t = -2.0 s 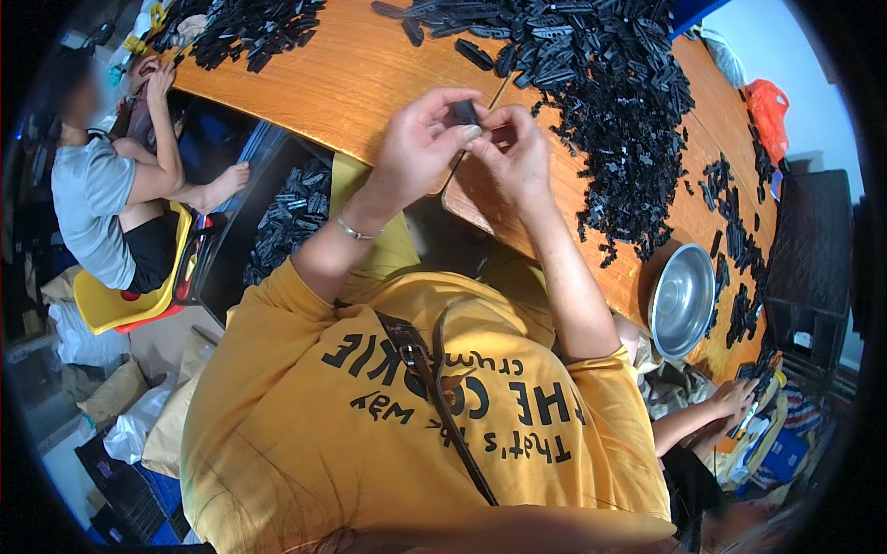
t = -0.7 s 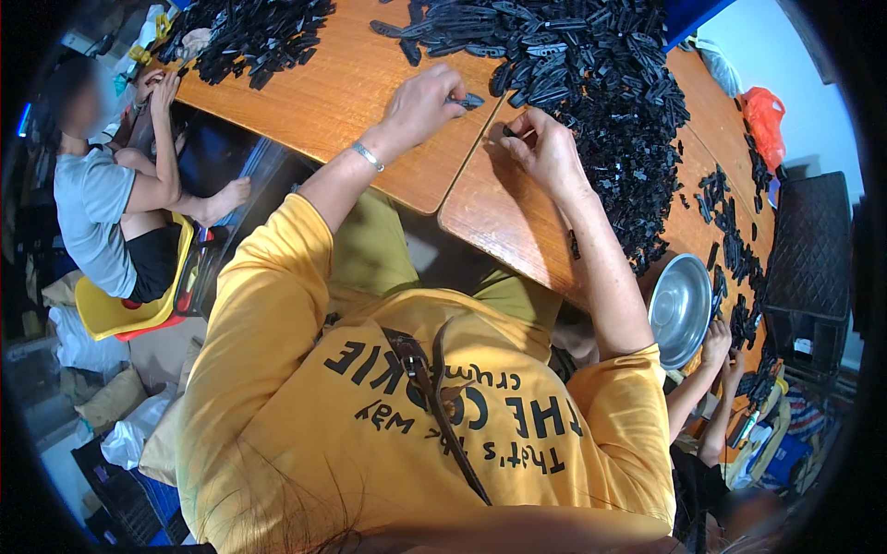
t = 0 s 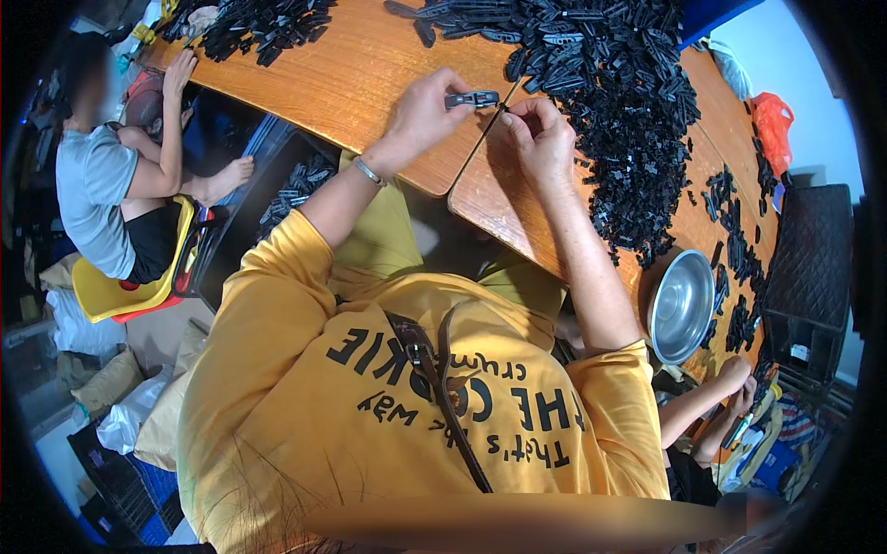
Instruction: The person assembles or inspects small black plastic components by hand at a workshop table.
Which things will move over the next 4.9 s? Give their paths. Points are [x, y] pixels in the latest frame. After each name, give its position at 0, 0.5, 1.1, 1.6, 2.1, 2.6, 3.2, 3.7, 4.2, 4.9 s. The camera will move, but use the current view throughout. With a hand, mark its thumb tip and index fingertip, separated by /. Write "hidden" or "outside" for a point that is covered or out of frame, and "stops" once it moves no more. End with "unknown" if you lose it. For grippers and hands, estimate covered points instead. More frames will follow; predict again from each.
black plastic clip housing: [474, 100] [473, 117] [434, 156] hidden hidden hidden hidden hidden hidden hidden
black plastic clip housing: hidden hidden hidden hidden [499, 87] [491, 98] [488, 113] [431, 135] hidden hidden
small black plastic insert: hidden hidden hidden hidden [533, 142] [510, 110] hidden hidden hidden hidden
small black plastic insert: hidden hidden hidden hidden hidden hidden hidden [557, 166] [547, 153] [531, 135]
left hand: [465, 108]/[463, 93] [483, 128]/[486, 112] [430, 164]/[441, 148] [497, 75]/[487, 61] [494, 95]/[488, 78] [485, 103]/[485, 91] [499, 129]/[504, 115] [435, 144]/[446, 132] [519, 92]/[509, 80] [494, 100]/[492, 88]
right hand: [506, 115]/[515, 117] [501, 127]/[504, 122] [450, 173]/[456, 159] [573, 150]/[566, 140] [538, 151]/[538, 137] [515, 120]/[522, 112] [514, 125]/[516, 120] [436, 155]/[448, 145] [553, 165]/[564, 162] [531, 144]/[536, 131]

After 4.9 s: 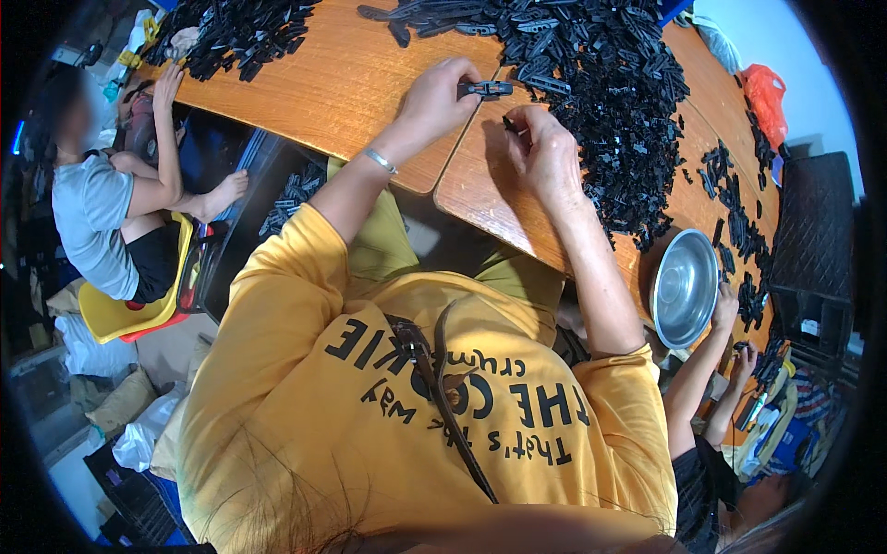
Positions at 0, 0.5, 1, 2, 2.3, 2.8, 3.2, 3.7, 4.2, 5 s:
black plastic clip housing: [486, 89] [486, 92] [489, 101] [475, 113] [474, 125] [413, 144] hidden hidden hidden hidden
small black plastic insert: [510, 125] [510, 101] [506, 101] hidden hidden hidden hidden hidden hidden hidden
small black plastic insert: hidden hidden hidden hidden hidden hidden hidden [527, 118] [508, 88] [506, 97]
left hand: [472, 94]/[470, 82] [488, 103]/[488, 82] [477, 94]/[487, 79] [482, 85]/[498, 94] [482, 102]/[488, 119] [419, 156]/[431, 133] [475, 85]/[463, 74] [494, 89]/[487, 79] [487, 90]/[487, 74] [486, 87]/[495, 83]
right hand: [513, 135]/[516, 120] [514, 110]/[517, 98] [509, 109]/[517, 98] [508, 117]/[499, 103] [508, 128]/[501, 118] [420, 168]/[436, 159] [556, 115]/[555, 107] [528, 126]/[532, 117] [506, 99]/[529, 98] [511, 98]/[519, 93]

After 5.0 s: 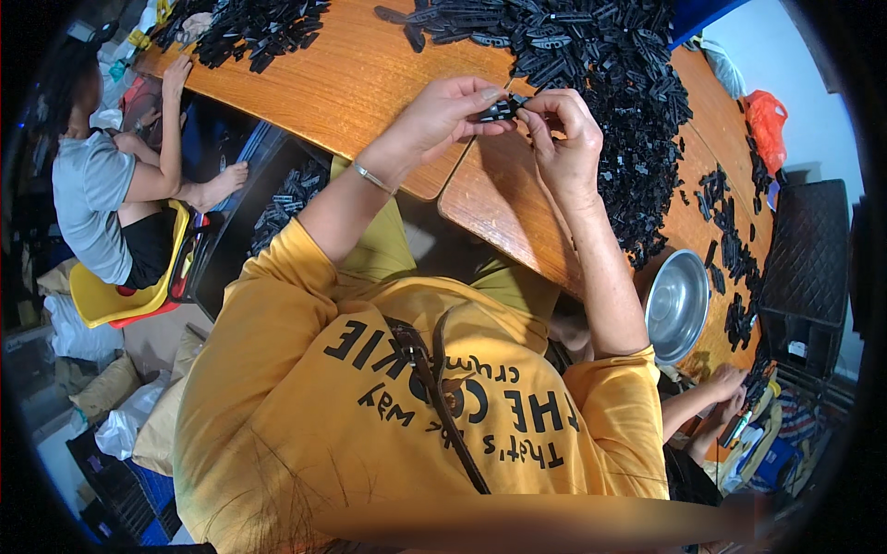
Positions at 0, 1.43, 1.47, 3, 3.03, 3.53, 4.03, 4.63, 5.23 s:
black plastic clip housing: [499, 109] [448, 122] [440, 126] hidden hidden hidden hidden hidden hidden
black plastic clip housing: hidden hidden hidden [469, 76] [472, 77] [475, 80] [417, 123] hidden hidden
black plastic clip housing: hidden hidden hidden hidden hidden hidden [488, 84] [488, 77] [503, 98]
small black plastic insert: hidden [516, 117] [516, 117] [487, 79] [489, 80] [486, 90] hidden hidden hidden
small black plastic insert: hidden hidden hidden hidden hidden hidden hidden [533, 138] [522, 107]
left hand: [498, 99]/[507, 95] [461, 138]/[466, 121] [452, 142]/[458, 125] [455, 78]/[467, 69] [459, 79]/[471, 69] [477, 99]/[485, 63] [417, 136]/[427, 111] [489, 93]/[472, 80] [489, 104]/[493, 88]
right hand: [522, 112]/[530, 107] [441, 155]/[468, 149] [433, 157]/[461, 152] [489, 96]/[501, 94] [491, 96]/[503, 93] [492, 104]/[500, 100] [417, 161]/[443, 160] [537, 144]/[541, 127] [523, 121]/[533, 117]

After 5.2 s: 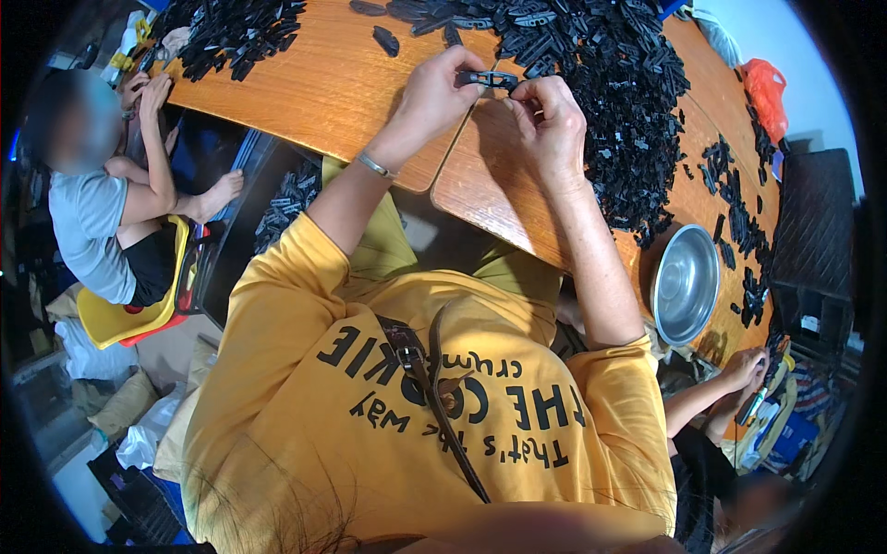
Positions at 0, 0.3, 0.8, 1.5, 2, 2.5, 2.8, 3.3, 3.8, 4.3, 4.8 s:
black plastic clip housing: [488, 80] [484, 79] [481, 98] hidden hidden hidden hidden hidden hidden hidden hidden
black plastic clip housing: [385, 40] [385, 40] [385, 40] [385, 40] [374, 43] [427, 91] [434, 94] [436, 88] [427, 117] [444, 135] hidden
small black plastic insert: hidden hidden hidden hidden [520, 118] [467, 106] [473, 102] [460, 103] hidden hidden hidden
left hand: [477, 88]/[479, 72] [487, 91]/[494, 70] [479, 107]/[485, 89] [286, 187]/[289, 165] [377, 42]/[384, 30] [427, 86]/[443, 88] [434, 91]/[457, 83] [433, 86]/[456, 73] [443, 85]/[465, 94] [447, 144]/[464, 127] [303, 187]/[310, 172]
right hand: [513, 103]/[522, 98] [510, 97]/[513, 90] [494, 109]/[505, 94] [519, 135]/[512, 120] [531, 128]/[531, 114] [458, 119]/[479, 116] [471, 111]/[484, 108] [471, 116]/[476, 109] [477, 124]/[474, 117] [454, 151]/[469, 137] [507, 143]/[510, 131]

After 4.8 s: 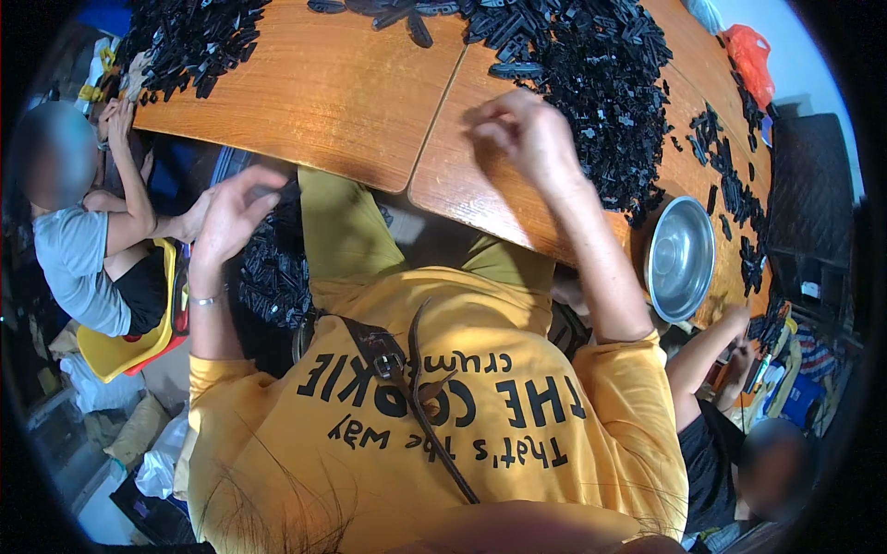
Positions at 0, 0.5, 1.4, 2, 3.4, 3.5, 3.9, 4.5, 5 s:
black plastic clip housing: [419, 29] [417, 36] [448, 78] [453, 87] hidden hidden hidden hidden hidden
black plastic clip housing: [516, 71] [516, 71] [516, 71] [516, 71] [525, 72] [528, 71] [518, 79] [516, 85] [492, 103]
small black plastic insert: hidden [509, 112] [464, 94] [462, 117] hidden hidden hidden hidden hidden
small black plastic insert: hidden hidden hidden hidden [517, 140] [516, 140] [535, 99] [525, 101] [508, 100]
left hand: [278, 202]/[284, 185] [404, 41]/[418, 27] [439, 81]/[447, 56] [450, 99]/[452, 67] [508, 80]/[509, 64] [516, 80]/[515, 67] [504, 83]/[508, 71] [504, 88]/[518, 68] [487, 79]/[503, 83]
right hand: [484, 132]/[486, 119] [521, 120]/[515, 105] [471, 104]/[481, 100] [465, 111]/[478, 106] [518, 146]/[527, 137] [520, 148]/[530, 139] [529, 114]/[547, 119] [528, 116]/[541, 114] [519, 116]/[524, 109]

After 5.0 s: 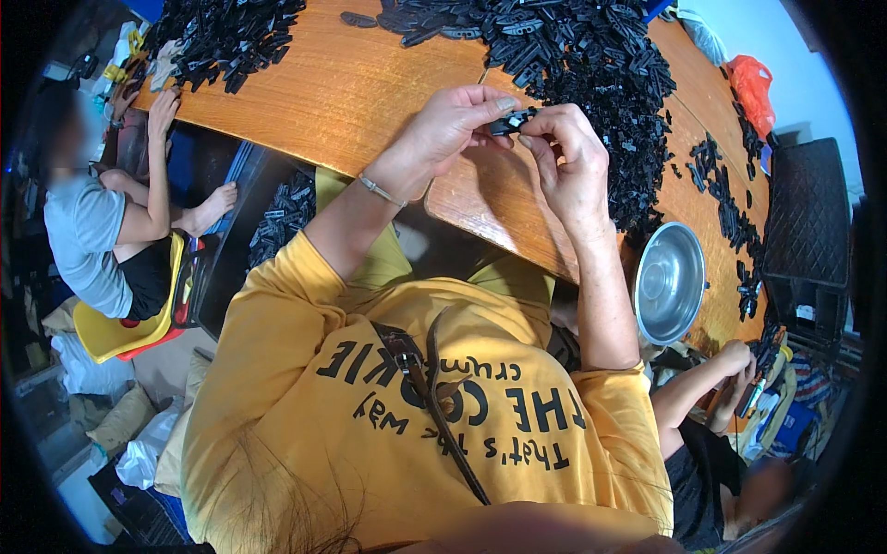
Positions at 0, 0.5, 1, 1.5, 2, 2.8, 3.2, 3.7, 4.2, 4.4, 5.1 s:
black plastic clip housing: [510, 122] [494, 144] [483, 146] [335, 180] hidden hidden hidden hidden hidden hidden hidden
black plastic clip housing: hidden hidden hidden hidden [526, 77] [508, 95] [471, 101] [503, 109] [493, 109] [489, 112] [461, 160]
small black plastic insert: hidden hidden hidden hidden hidden [523, 119] [480, 101] [505, 121] [516, 120] [498, 119] hidden
left hand: [506, 101]/[519, 106] [500, 120]/[506, 133] [493, 151]/[497, 146] [336, 192]/[341, 170] [519, 94]/[512, 73] [495, 104]/[495, 89] [450, 100]/[454, 82] [485, 118]/[484, 89] [480, 126]/[484, 98] [481, 125]/[486, 97] [456, 165]/[460, 152]
right hand: [533, 136]/[538, 129] [524, 152]/[526, 146] [506, 168]/[511, 158] [427, 179]/[436, 165] [533, 118]/[540, 117] [525, 128]/[538, 128] [484, 108]/[494, 104] [509, 124]/[517, 121] [517, 126]/[526, 123] [508, 130]/[515, 124] [459, 171]/[471, 154]

